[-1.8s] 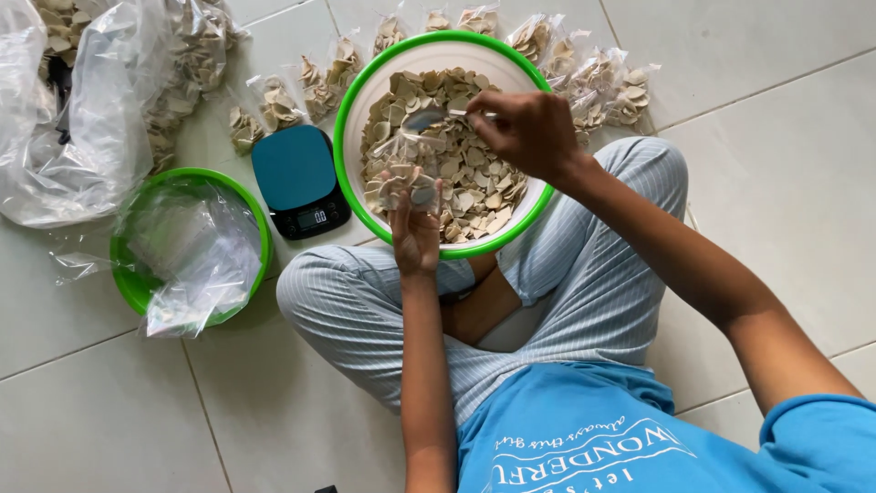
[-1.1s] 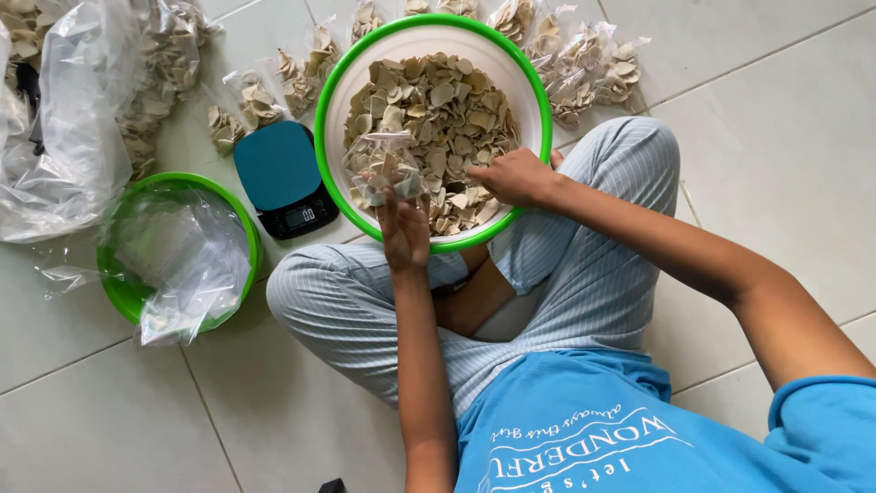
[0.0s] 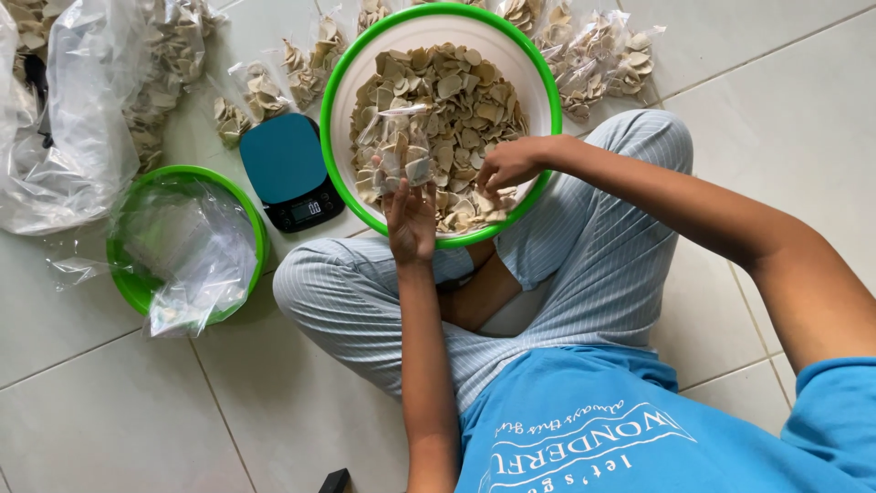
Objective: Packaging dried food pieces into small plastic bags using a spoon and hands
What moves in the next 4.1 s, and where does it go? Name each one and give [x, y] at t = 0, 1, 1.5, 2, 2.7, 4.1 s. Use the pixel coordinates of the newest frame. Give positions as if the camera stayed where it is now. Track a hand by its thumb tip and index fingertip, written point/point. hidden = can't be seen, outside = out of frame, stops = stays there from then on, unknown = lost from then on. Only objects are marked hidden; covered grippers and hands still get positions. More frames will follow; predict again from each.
metal spoon: [479, 188] [408, 92] [486, 174] [487, 171] [411, 87] [496, 148]
small clear bag of dried pieces: [404, 152] [399, 154] [402, 153] [401, 154] [400, 160] [404, 129]
left hand: [398, 176]/[384, 164] [403, 188]/[390, 177] [400, 185]/[391, 188] [402, 186]/[388, 181] [409, 191]/[383, 164] [414, 138]/[396, 118]
right hand: [484, 195]/[482, 194] [428, 78]/[442, 84] [504, 175]/[510, 173] [494, 166]/[501, 168] [444, 78]/[451, 78] [518, 153]/[523, 151]

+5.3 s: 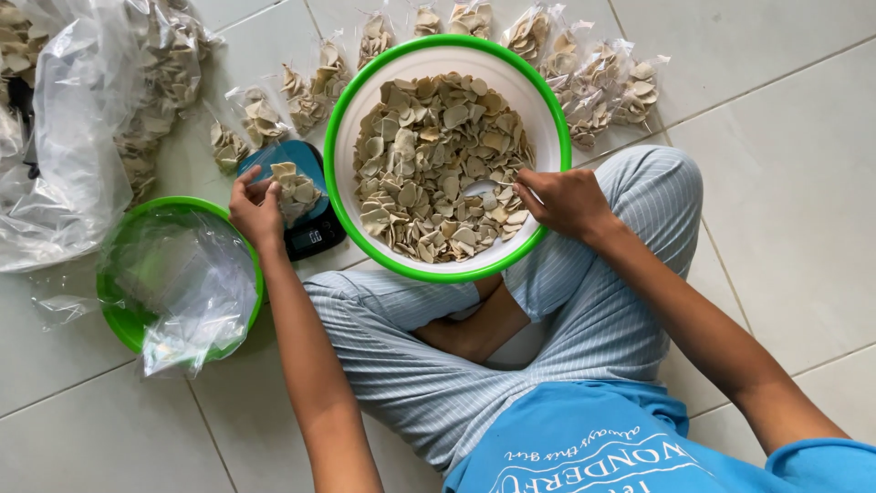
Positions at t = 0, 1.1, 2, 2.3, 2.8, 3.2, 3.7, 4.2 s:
metal spoon: [498, 185] [500, 183] [502, 185] [496, 183] [505, 154] [515, 144] [510, 152] [509, 176]
small clear bag of dried pieces: [292, 189] [289, 190] [291, 185] [282, 171] [407, 177] [488, 196] [464, 209] [463, 224]
left hand: [277, 185]/[258, 167] [242, 183]/[222, 170] [269, 184]/[264, 181] [267, 175]/[265, 177] [388, 184]/[395, 182] [498, 226]/[429, 175] [477, 218]/[463, 198] [475, 226]/[465, 208]
right hand: [521, 188]/[528, 188] [522, 187]/[531, 188] [521, 186]/[533, 189] [520, 185]/[534, 187] [487, 224]/[506, 187] [477, 224]/[502, 192] [540, 156]/[544, 173] [535, 159]/[536, 168]

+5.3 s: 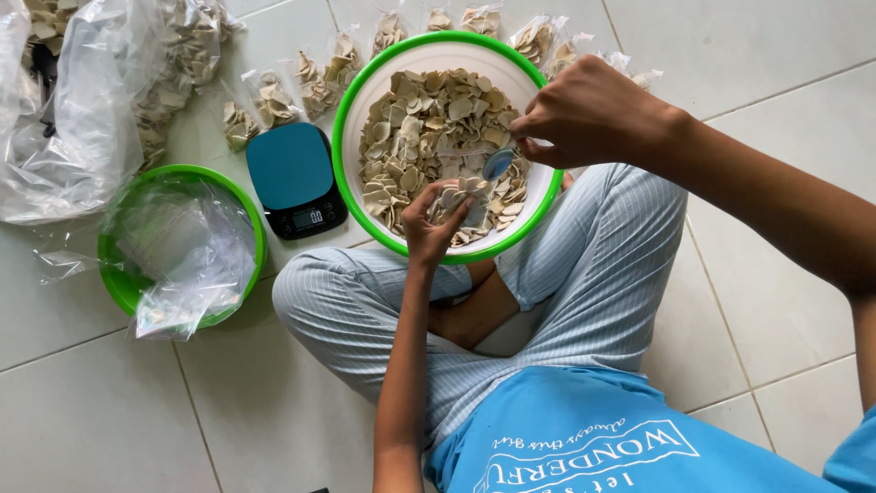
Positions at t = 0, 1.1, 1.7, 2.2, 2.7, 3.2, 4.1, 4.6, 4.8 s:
metal spoon: [509, 153] [493, 167] [485, 171] [498, 138] [494, 152] [495, 168] [502, 157] [508, 152] [508, 143]
right hand: [523, 131]/[540, 139] [513, 152]/[530, 151] [522, 161]/[526, 170] [514, 121]/[542, 133] [510, 145]/[530, 136] [505, 147]/[539, 159] [510, 156]/[512, 152] [518, 143]/[520, 145] [517, 135]/[519, 137]

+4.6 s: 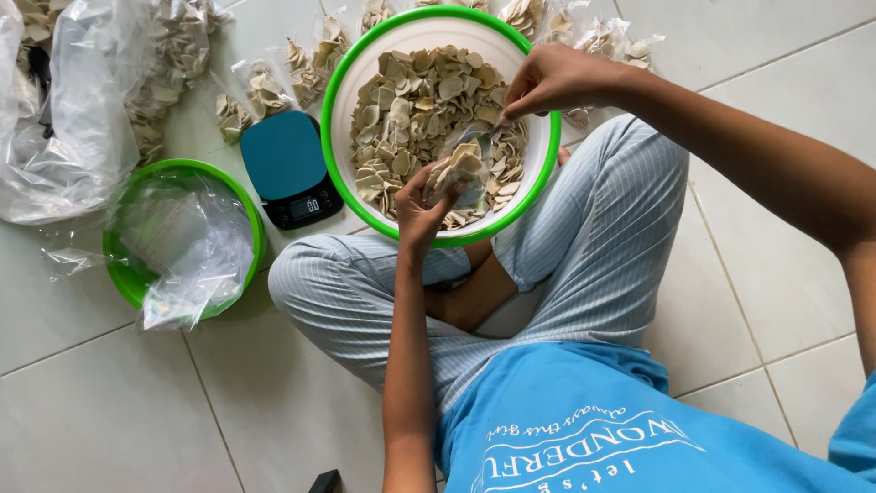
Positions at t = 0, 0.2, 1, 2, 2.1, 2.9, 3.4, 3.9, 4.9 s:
small clear bag of dried pieces: [458, 168] [454, 178] [307, 140] [288, 152] [289, 152] [287, 147] stops
left hand: [463, 187]/[448, 159] [462, 186]/[453, 159] [322, 151]/[289, 140] [282, 153]/[260, 137] [285, 155]/[255, 134] [258, 140]/[239, 123] [260, 144]/[237, 134] [266, 153]/[247, 153] [274, 149]/[262, 153]
right hand: [504, 119]/[507, 122] [501, 111]/[504, 114] [527, 125]/[528, 126] stops

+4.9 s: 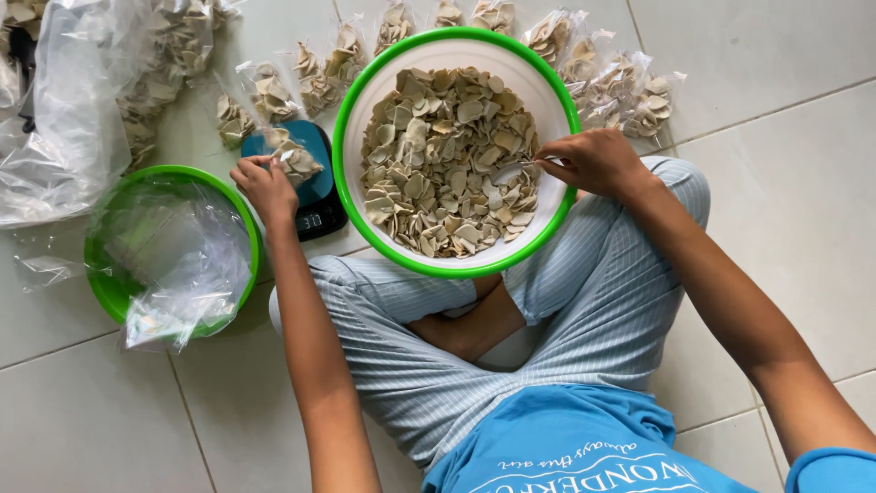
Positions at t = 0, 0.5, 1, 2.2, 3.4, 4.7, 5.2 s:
metal spoon: [524, 166] [492, 201] [477, 208] [469, 219] [482, 207] [520, 99] [528, 126]
small clear bag of dried pieces: [290, 156] [275, 138] [331, 159] [368, 173] [370, 176] [277, 170] [290, 164]
left hand: [276, 160]/[263, 163] [253, 139]/[247, 147] [357, 166]/[306, 153] [399, 188]/[345, 170] [402, 191]/[349, 171] [303, 163]/[258, 166] [307, 169]/[274, 157]
right hand: [542, 165]/[542, 161] [501, 201]/[498, 196] [481, 207]/[477, 205] [477, 212]/[476, 209] [489, 203]/[482, 200] [544, 106]/[537, 102] [552, 136]/[542, 130]

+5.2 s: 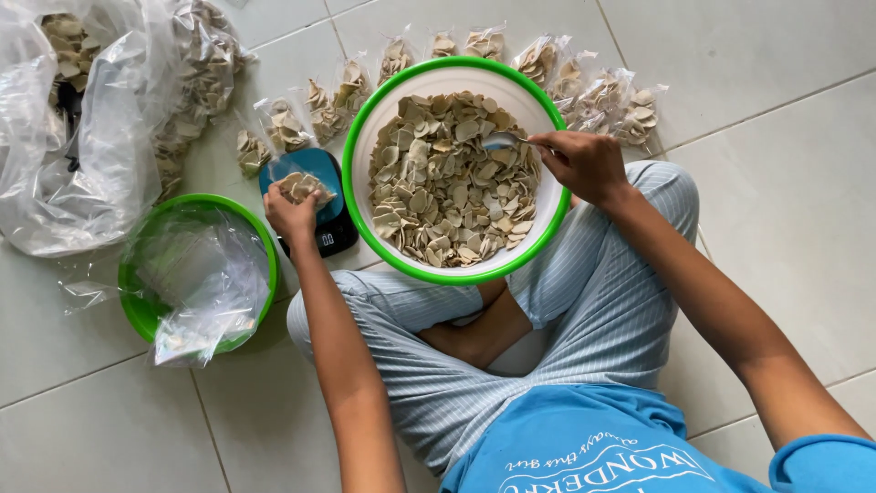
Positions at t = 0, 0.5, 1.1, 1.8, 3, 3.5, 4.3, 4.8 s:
metal spoon: [519, 140] [515, 147] [514, 144] [511, 146] [499, 161] [502, 166] [503, 174] [531, 169]
small clear bag of dried pieces: [302, 189] [306, 187] [305, 184] [300, 182] [532, 59] stops
empty small clear plastic bag: hidden hidden hidden hidden hidden hidden [189, 265] [204, 229]
left hand: [318, 194]/[287, 183] [316, 191]/[267, 172] [277, 182]/[253, 168] [288, 176]/[284, 178] [521, 78]/[536, 56] [278, 144]/[288, 131] [190, 249]/[171, 253] [223, 190]/[185, 200]
right hand: [542, 148]/[531, 143] [536, 153]/[527, 149] [534, 150]/[525, 146] [530, 154]/[523, 148] [508, 163]/[510, 168] [511, 162]/[505, 167] [519, 172]/[520, 166] [540, 156]/[548, 145]

